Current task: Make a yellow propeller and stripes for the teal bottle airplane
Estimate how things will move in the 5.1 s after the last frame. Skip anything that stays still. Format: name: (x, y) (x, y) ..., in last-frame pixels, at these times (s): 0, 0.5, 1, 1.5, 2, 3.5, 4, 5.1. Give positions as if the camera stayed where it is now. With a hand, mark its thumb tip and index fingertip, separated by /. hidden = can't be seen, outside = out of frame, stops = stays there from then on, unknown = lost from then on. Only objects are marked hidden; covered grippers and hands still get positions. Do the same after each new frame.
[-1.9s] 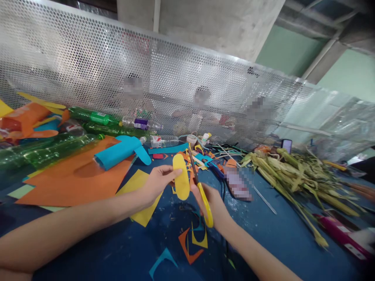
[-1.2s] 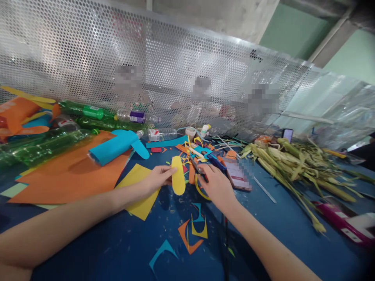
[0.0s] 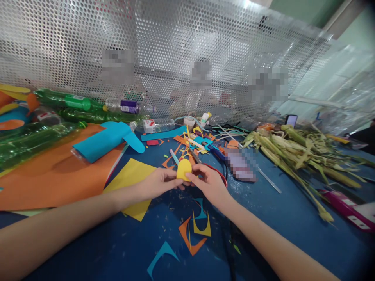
yellow paper oval: (184, 172) (184, 172) (183, 168) (184, 166) (186, 162) (184, 167) (184, 167) (186, 171)
left hand: (185, 182)/(189, 184) (185, 181)/(187, 177) (183, 178)/(181, 180) (182, 174)/(179, 177) (178, 168)/(178, 170) (180, 177)/(179, 174) (180, 175)/(180, 172) (182, 175)/(180, 173)

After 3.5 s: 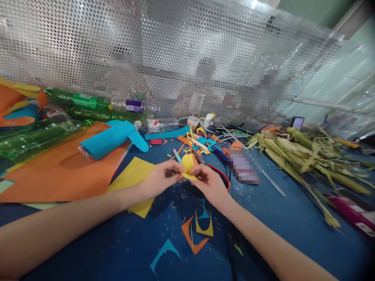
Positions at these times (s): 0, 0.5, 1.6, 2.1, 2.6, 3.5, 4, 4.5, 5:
yellow paper oval: (188, 166) (188, 167) (190, 170) (191, 175) (189, 171) (187, 172) (183, 165) (172, 156) (174, 158)
large yellow paper sheet: (136, 187) (136, 187) (136, 187) (136, 187) (136, 187) (136, 187) (136, 187) (136, 187) (131, 195)
left hand: (183, 177)/(182, 174) (183, 174)/(184, 172) (186, 174)/(184, 173) (185, 177)/(184, 176) (182, 172)/(182, 174) (184, 175)/(182, 171) (177, 171)/(179, 169) (167, 159)/(169, 154) (155, 176)/(157, 172)
right hand: (189, 178)/(191, 175) (191, 175)/(191, 172) (192, 176)/(192, 175) (191, 178)/(191, 179) (192, 175)/(194, 178) (193, 177)/(191, 173) (194, 173)/(196, 168) (194, 173)/(193, 173) (189, 181)/(186, 180)

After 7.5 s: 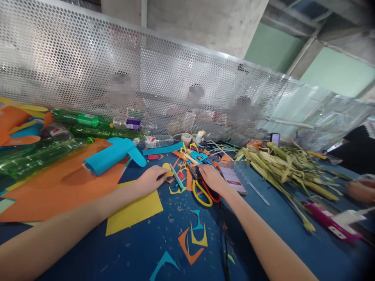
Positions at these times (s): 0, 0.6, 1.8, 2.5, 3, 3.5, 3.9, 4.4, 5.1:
yellow paper piece with one rounded end: hidden hidden hidden (196, 166) (191, 169) (176, 209) (177, 208) (177, 177) (173, 179)
left hand: (167, 175)/(170, 174) (167, 177)/(171, 177) (167, 178)/(170, 179) (167, 178)/(169, 179) (165, 172)/(166, 176) (168, 177)/(166, 176) (163, 169)/(159, 176) (165, 172)/(166, 167) (163, 169)/(160, 176)
right hand: (200, 169)/(197, 168) (201, 167)/(198, 163) (201, 167)/(196, 163) (198, 169)/(197, 167) (196, 162)/(192, 164) (177, 202)/(175, 195) (181, 206)/(178, 200) (182, 178)/(179, 175) (177, 183)/(171, 176)

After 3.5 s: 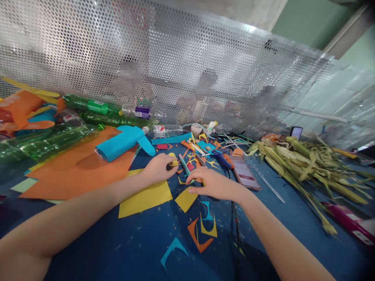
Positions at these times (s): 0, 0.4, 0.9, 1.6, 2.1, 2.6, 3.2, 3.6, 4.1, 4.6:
yellow paper piece with one rounded end: (186, 199) (187, 198) (187, 168) (183, 170) (179, 179) (182, 178) (182, 175) (180, 178) (180, 179) (199, 155)
left hand: (177, 167)/(176, 166) (173, 159)/(168, 166) (174, 162)/(176, 157) (173, 159)/(169, 166) (174, 164)/(168, 168) (175, 165)/(166, 169) (174, 165)/(169, 169) (175, 170)/(174, 167) (174, 171)/(177, 165) (173, 169)/(178, 166)
right hand: (188, 193)/(185, 186) (191, 197)/(188, 191) (192, 169)/(189, 166) (187, 174)/(182, 167) (182, 179)/(178, 181) (185, 180)/(178, 173) (183, 175)/(179, 168) (181, 179)/(179, 172) (184, 179)/(180, 175) (204, 158)/(204, 149)

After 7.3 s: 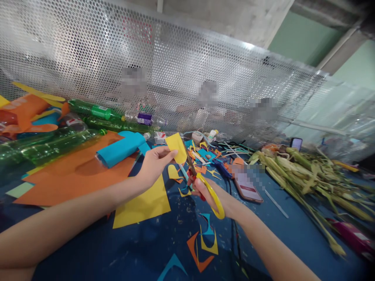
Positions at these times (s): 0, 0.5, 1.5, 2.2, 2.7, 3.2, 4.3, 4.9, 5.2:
yellow paper piece with one rounded end: (176, 148) (177, 148) (176, 148) (176, 148) (176, 149) (177, 151) (181, 156) stops
right hand: (194, 179)/(189, 187) (193, 178)/(195, 193) (192, 177)/(198, 191) (191, 176)/(199, 192) (191, 178)/(200, 192) (191, 180)/(185, 195) (192, 181)/(187, 192) (191, 179)/(196, 193) (191, 180)/(198, 193)

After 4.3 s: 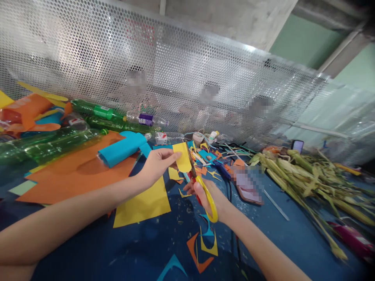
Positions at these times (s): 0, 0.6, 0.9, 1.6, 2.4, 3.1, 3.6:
scissors with yellow and red handles: (197, 180) (197, 178) (196, 178) (202, 171) (209, 182) stops
yellow paper oval: (173, 173) (173, 173) (173, 173) (173, 173) (175, 176) (176, 178) (178, 185)
yellow paper piece with one rounded end: (182, 157) (182, 158) (182, 157) (179, 159) (189, 178) (187, 199) (185, 202)
left hand: (182, 154)/(182, 160) (182, 154)/(184, 159) (182, 154)/(183, 159) (181, 155)/(181, 160) (188, 173)/(183, 170) (176, 185)/(177, 184) (177, 192)/(176, 190)
right hand: (193, 182)/(188, 192) (192, 180)/(196, 193) (192, 181)/(198, 193) (197, 172)/(198, 187) (195, 172)/(199, 168) (188, 191)/(185, 190) (186, 195)/(183, 195)

